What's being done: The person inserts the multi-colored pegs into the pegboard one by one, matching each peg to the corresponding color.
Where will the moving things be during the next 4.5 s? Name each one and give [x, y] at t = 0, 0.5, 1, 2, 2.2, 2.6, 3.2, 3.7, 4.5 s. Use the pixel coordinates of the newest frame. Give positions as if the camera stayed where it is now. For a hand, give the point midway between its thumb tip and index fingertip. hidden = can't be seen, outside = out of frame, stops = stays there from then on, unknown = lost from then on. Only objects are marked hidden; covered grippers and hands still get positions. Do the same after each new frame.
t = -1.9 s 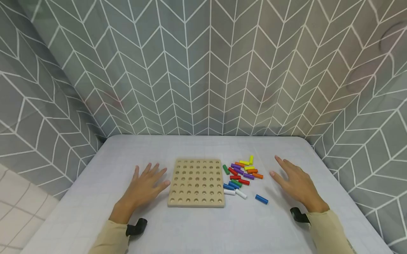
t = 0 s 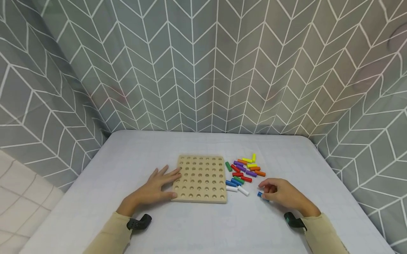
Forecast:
blue peg: [261, 195] [261, 193] [260, 191] [254, 178] [253, 174] [249, 166] [243, 156] [234, 155] [229, 153]
right hand: [260, 194] [259, 195] [258, 192] [254, 176] [252, 171] [249, 164] [243, 154] [235, 154] [229, 151]

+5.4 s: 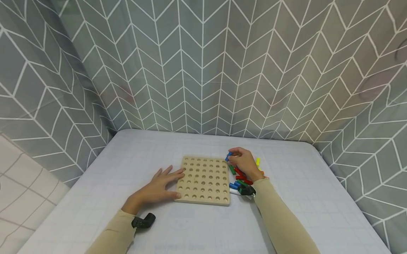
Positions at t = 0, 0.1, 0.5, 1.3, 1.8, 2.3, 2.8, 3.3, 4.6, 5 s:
right hand: [228, 155] [227, 155] [226, 156] [224, 157] [223, 158] [229, 156] [235, 161] [242, 168] [248, 187] [247, 190]

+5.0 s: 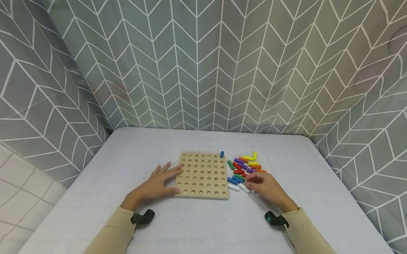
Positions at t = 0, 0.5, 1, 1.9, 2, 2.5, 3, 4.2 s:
white peg: [244, 188] [244, 188] [243, 187] [243, 188] [243, 187] [243, 186] [246, 183] [242, 167]
right hand: [245, 184] [243, 186] [243, 187] [243, 191] [243, 190] [242, 188] [244, 181] [241, 165]

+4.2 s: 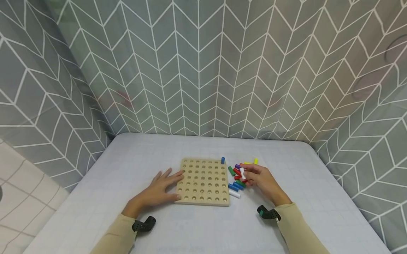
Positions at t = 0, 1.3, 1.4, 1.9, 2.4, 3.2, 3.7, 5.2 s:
white peg: [243, 174] [235, 163] [234, 163] [228, 163] [226, 164] stops
right hand: [242, 171] [235, 161] [234, 160] [228, 160] [226, 161] [224, 162] [224, 162] [235, 170]

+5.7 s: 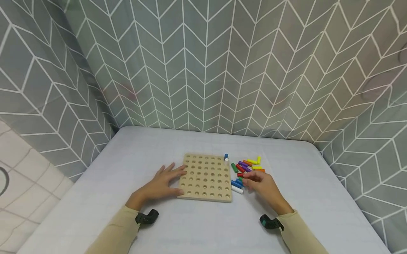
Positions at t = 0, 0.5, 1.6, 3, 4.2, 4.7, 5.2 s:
white peg: [237, 190] [237, 190] [237, 190] [237, 192] [239, 175] [237, 166] [238, 160]
right hand: [242, 180] [243, 188] [240, 192] [238, 195] [237, 177] [236, 165] [237, 159]

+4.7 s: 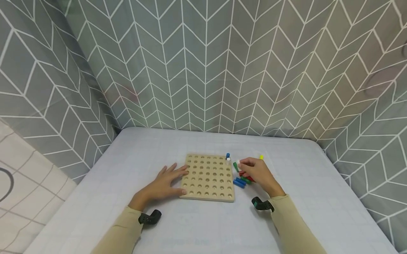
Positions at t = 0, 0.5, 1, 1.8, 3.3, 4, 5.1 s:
white peg: [239, 165] [240, 159] [237, 156] [234, 153] [223, 157] stops
right hand: [238, 165] [239, 158] [237, 154] [235, 150] [224, 155] [223, 159] [222, 159]

